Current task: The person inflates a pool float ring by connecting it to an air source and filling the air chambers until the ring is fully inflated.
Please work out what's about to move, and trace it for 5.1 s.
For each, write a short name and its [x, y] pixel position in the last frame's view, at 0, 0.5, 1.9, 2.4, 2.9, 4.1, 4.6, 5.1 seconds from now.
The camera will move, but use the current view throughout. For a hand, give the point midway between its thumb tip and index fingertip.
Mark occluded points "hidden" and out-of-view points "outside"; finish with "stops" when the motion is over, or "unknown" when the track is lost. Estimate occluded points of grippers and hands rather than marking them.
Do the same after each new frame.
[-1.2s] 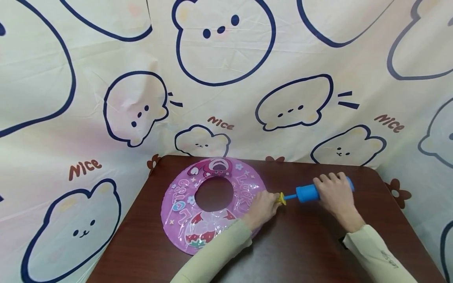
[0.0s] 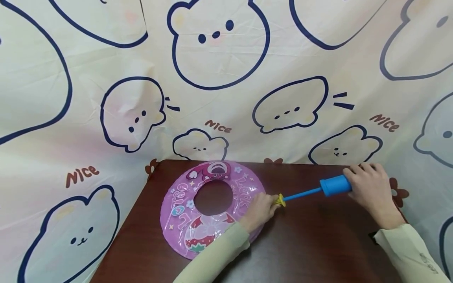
blue hand air pump with yellow nozzle: [334, 186] [310, 192] [312, 193] [297, 196] [334, 185] [310, 193] [328, 189] [300, 196]
right hand: [342, 182] [314, 189] [316, 188] [300, 193] [341, 182] [314, 191] [333, 186] [303, 191]

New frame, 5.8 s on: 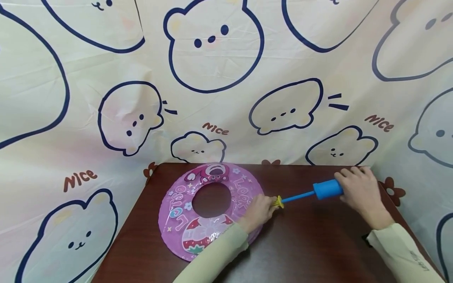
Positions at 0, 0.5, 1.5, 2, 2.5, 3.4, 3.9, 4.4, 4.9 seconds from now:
blue hand air pump with yellow nozzle: [328, 189] [312, 193] [329, 187] [307, 192] [300, 195] [301, 193] [298, 195] [328, 187] [304, 195]
right hand: [332, 187] [316, 189] [334, 184] [310, 186] [304, 190] [304, 189] [303, 192] [332, 185] [306, 191]

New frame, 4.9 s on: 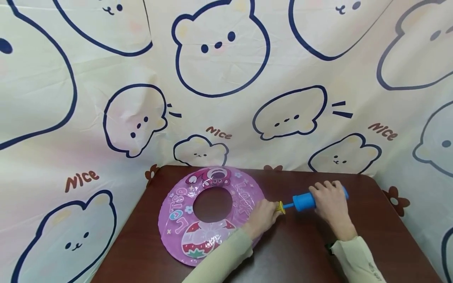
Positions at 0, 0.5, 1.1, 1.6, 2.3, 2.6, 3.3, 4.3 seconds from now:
blue hand air pump with yellow nozzle: [306, 201] [296, 205] [325, 201] [300, 204] [313, 202] [330, 202] [295, 208] [307, 203]
right hand: [309, 197] [300, 202] [328, 197] [302, 198] [316, 198] [333, 198] [297, 203] [309, 199]

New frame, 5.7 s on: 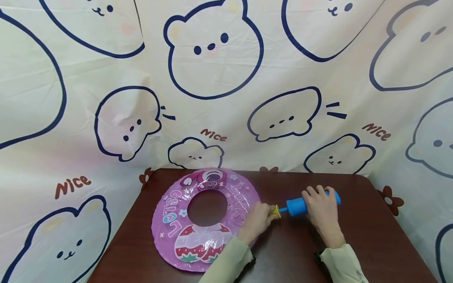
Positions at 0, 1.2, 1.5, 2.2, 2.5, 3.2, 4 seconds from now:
blue hand air pump with yellow nozzle: [299, 206] [302, 211] [292, 211] [326, 202] [306, 204] [308, 203] [300, 205]
right hand: [300, 200] [304, 208] [296, 207] [328, 199] [308, 200] [309, 199] [302, 199]

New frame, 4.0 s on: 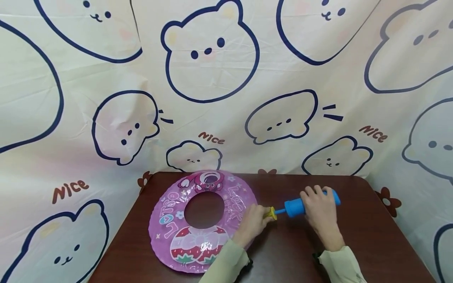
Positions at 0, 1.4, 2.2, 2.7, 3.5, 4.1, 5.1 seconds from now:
blue hand air pump with yellow nozzle: [297, 207] [310, 207] [308, 207] [309, 207] [301, 206] [311, 205] [321, 203]
right hand: [299, 201] [312, 204] [310, 204] [311, 204] [302, 201] [312, 201] [322, 200]

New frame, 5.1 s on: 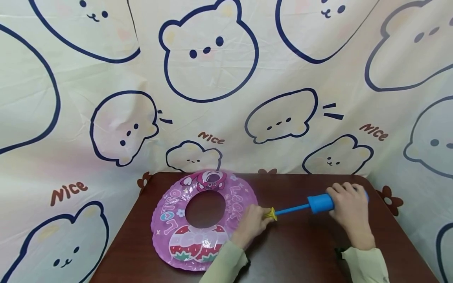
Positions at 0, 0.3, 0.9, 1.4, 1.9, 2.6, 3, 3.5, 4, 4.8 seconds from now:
blue hand air pump with yellow nozzle: [321, 203] [319, 204] [288, 211] [319, 203] [296, 207] [312, 203] [317, 206] [289, 213] [313, 205] [289, 212]
right hand: [323, 200] [320, 201] [289, 206] [320, 199] [297, 203] [315, 199] [319, 202] [290, 209] [316, 201] [290, 208]

